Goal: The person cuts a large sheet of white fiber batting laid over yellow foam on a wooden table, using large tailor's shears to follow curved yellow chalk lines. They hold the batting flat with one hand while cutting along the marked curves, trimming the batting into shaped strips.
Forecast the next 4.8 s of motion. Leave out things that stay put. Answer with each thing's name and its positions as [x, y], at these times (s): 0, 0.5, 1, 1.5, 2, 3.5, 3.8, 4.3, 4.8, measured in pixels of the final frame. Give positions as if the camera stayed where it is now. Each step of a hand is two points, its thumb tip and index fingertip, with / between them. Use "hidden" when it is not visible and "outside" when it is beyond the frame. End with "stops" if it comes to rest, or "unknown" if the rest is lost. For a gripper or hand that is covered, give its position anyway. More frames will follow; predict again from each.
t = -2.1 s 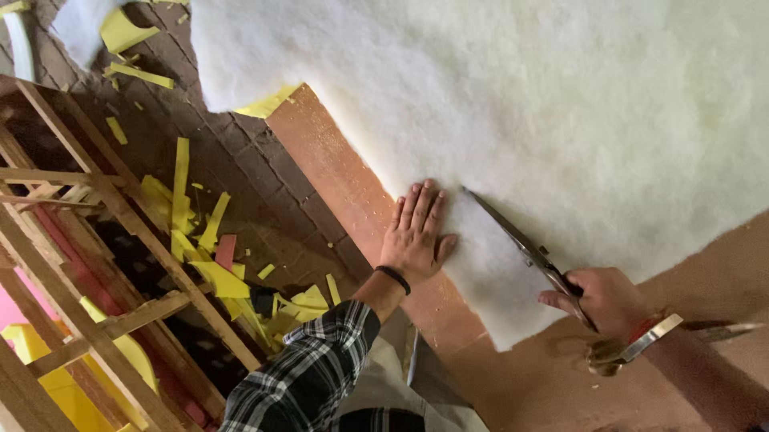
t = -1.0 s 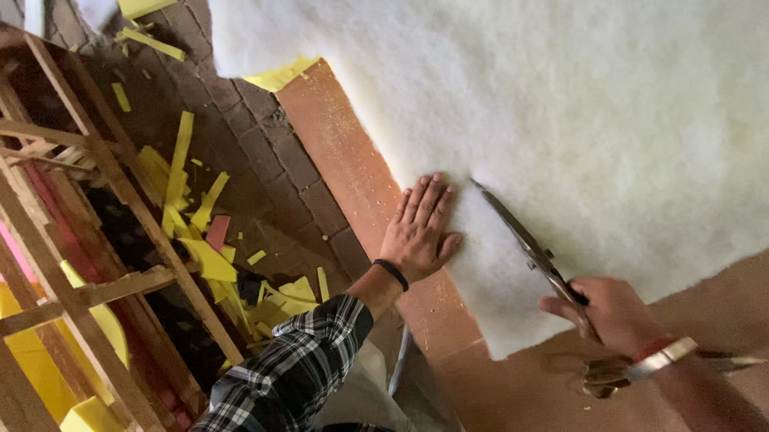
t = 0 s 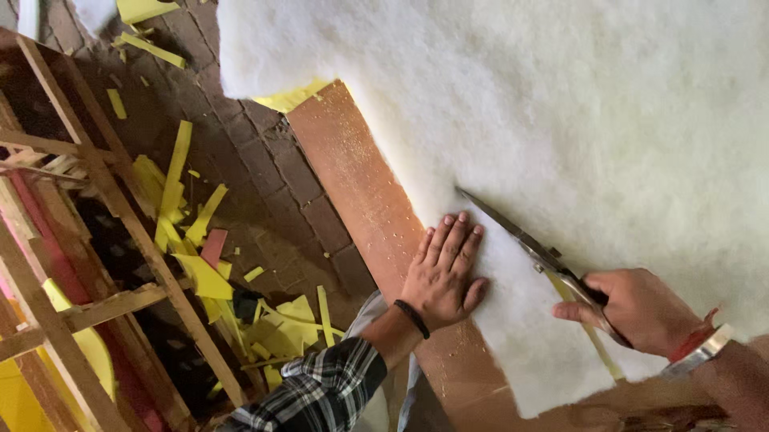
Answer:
large dark steel tailor's shears: [547, 260] [542, 250] [529, 230] [503, 202] [463, 170] [638, 155] stops
left hand: [482, 280]/[474, 225] [443, 234]/[422, 182] [448, 238]/[425, 186] [449, 228]/[423, 178] [457, 226]/[431, 175] [410, 152]/[404, 135] [407, 134]/[402, 121] [456, 121]/[443, 128] [466, 151]/[464, 144]
right hand: [551, 311]/[604, 316] [548, 297]/[596, 305] [530, 273]/[589, 273] [503, 237]/[561, 231] [467, 203]/[522, 190] [451, 187]/[468, 145] [437, 165]/[441, 123] [447, 168]/[447, 140] [527, 200]/[560, 173]

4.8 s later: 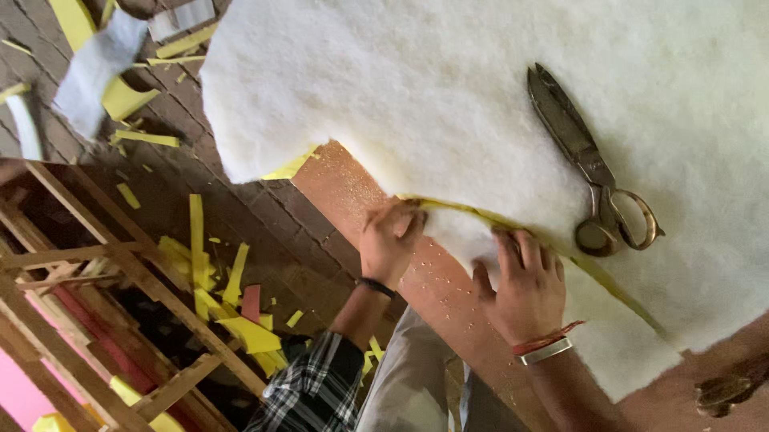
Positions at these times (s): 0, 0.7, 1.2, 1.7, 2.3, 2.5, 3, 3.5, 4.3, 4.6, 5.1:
large dark steel tailor's shears: [594, 167] [594, 167] [594, 167] [563, 170] [582, 224] [621, 287] [624, 314] [573, 341] outside outside [747, 326]
left hand: [421, 216]/[417, 209] [498, 253]/[506, 226] [516, 277]/[514, 239] [536, 257]/[549, 249] [543, 280]/[549, 268] [584, 290]/[580, 280] [766, 351]/[717, 329] outside/[636, 429] outside/[749, 322] outside/[754, 238] [726, 257]/[705, 238]
right hand: [479, 259]/[499, 229] [560, 284]/[576, 254] [532, 295]/[542, 285] [625, 244]/[660, 208] [604, 286]/[603, 297] [638, 382]/[618, 385] outside outside outside outside outside

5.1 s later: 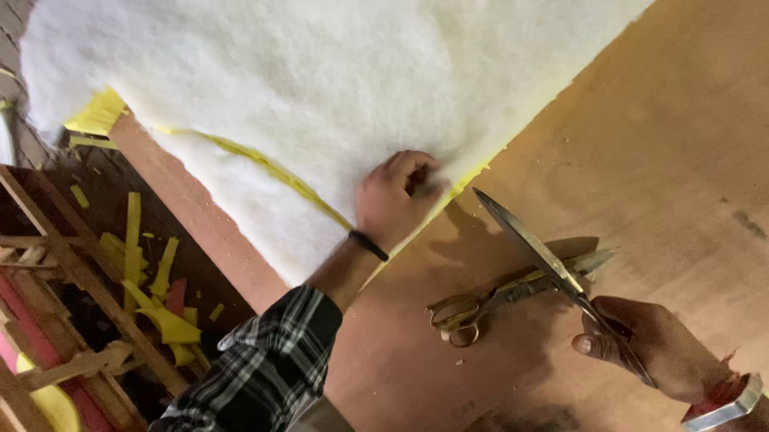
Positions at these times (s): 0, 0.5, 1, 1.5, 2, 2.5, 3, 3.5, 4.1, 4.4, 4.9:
large dark steel tailor's shears: [567, 283] [575, 272] [543, 253] [541, 239] [530, 223] [533, 226] [528, 224] [533, 229] [536, 232] stops
left hand: [447, 183]/[432, 167] [445, 206]/[430, 176] [449, 209]/[435, 195] [449, 210]/[434, 211] [429, 198]/[431, 190] [374, 174]/[376, 121] [377, 150]/[380, 108] [370, 157]/[376, 126] [363, 169]/[360, 125] [375, 163]/[369, 109] [370, 162]/[369, 130]
right hand: [573, 338]/[607, 340] [590, 325]/[629, 328] [546, 303]/[585, 297] [547, 287]/[575, 291] [538, 273]/[579, 276] [539, 273]/[582, 282] [531, 272]/[570, 280] [536, 277]/[566, 288] [535, 275]/[568, 280] [536, 278]/[562, 283] [539, 278]/[570, 284]

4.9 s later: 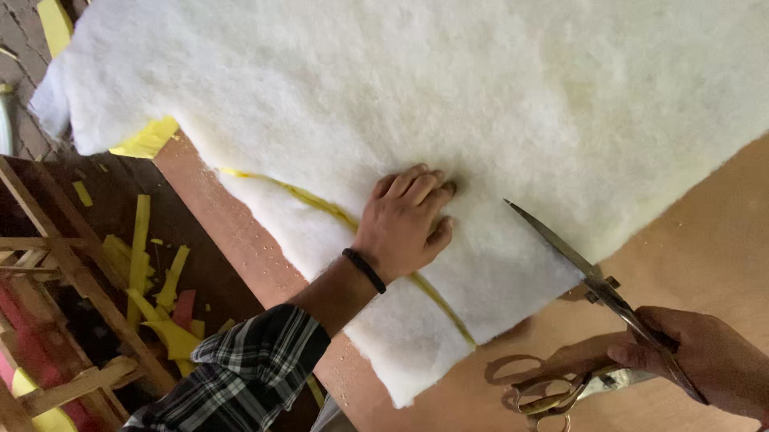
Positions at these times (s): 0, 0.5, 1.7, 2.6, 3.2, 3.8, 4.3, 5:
large dark steel tailor's shears: [602, 290] [603, 291] [612, 305] [598, 294] [576, 266] [567, 250] [571, 247] [591, 260]
left hand: [447, 221]/[449, 188] [471, 226]/[480, 177] [475, 246]/[493, 197] [478, 245]/[484, 202] [476, 247]/[480, 210] [475, 250]/[476, 214] [399, 170]/[403, 125] [406, 175]/[426, 141]
right hand: [611, 346]/[642, 353] [612, 347]/[645, 354] [629, 367]/[648, 369] [608, 359]/[655, 374] [588, 334]/[639, 340] [593, 319]/[650, 329] [586, 307]/[632, 311] [599, 289]/[631, 306]

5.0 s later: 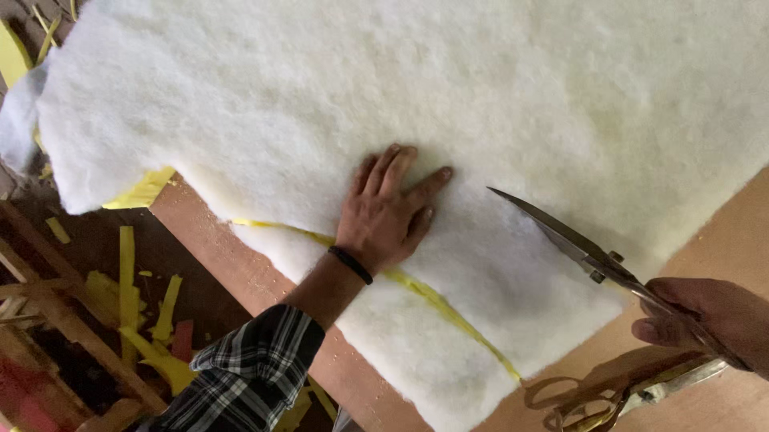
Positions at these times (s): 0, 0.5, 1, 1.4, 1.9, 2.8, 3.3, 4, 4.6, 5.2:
large dark steel tailor's shears: [607, 266] [565, 236] [569, 242] [557, 232] [568, 238] [556, 237] [545, 229] [548, 223] [634, 249] [602, 217]
left hand: [428, 205]/[446, 171] [425, 206]/[442, 168] [424, 208]/[428, 171] [425, 208]/[428, 172] [422, 208]/[415, 147] [391, 177]/[397, 151] [392, 181]/[395, 135] [390, 183]/[387, 152] [461, 245]/[471, 194] [450, 225]/[450, 178]
right hand: [620, 295]/[650, 309] [582, 293]/[642, 294] [595, 299]/[653, 305] [579, 287]/[634, 292] [586, 293]/[620, 287] [572, 283]/[612, 290] [570, 287]/[616, 290] [579, 285]/[614, 285] [593, 306]/[605, 329] [579, 274]/[587, 300]

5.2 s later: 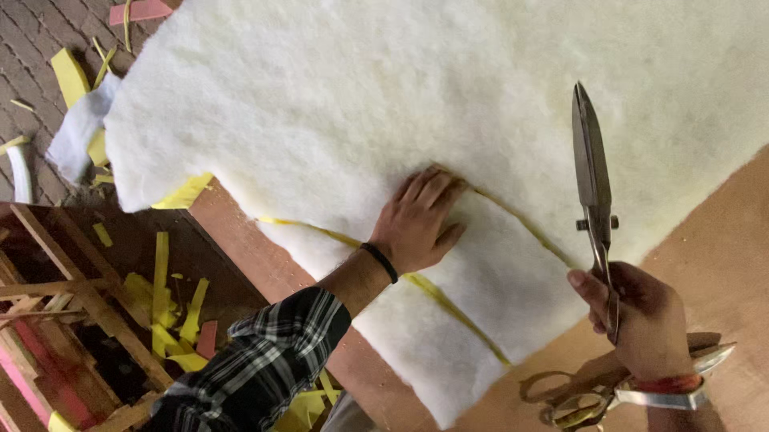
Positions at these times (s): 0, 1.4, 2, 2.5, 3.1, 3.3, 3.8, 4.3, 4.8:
large dark steel tailor's shears: [597, 218] [630, 181] [630, 181] [626, 171] [655, 186] [657, 183] [522, 278] [284, 338] [173, 327]
left hand: [457, 224]/[456, 183] [451, 262]/[463, 235] [450, 262]/[466, 229] [453, 251]/[463, 227] [401, 227]/[413, 176] [403, 232]/[413, 174] [239, 189]/[261, 141] [230, 176]/[260, 154] [234, 220]/[252, 191]
right hand: [576, 271]/[585, 297] [473, 256]/[480, 239] [488, 229]/[494, 226] [612, 254]/[631, 241] [619, 264]/[647, 257] [598, 275]/[626, 275] [438, 318]/[450, 330] [248, 362]/[251, 370] [129, 336]/[129, 347]

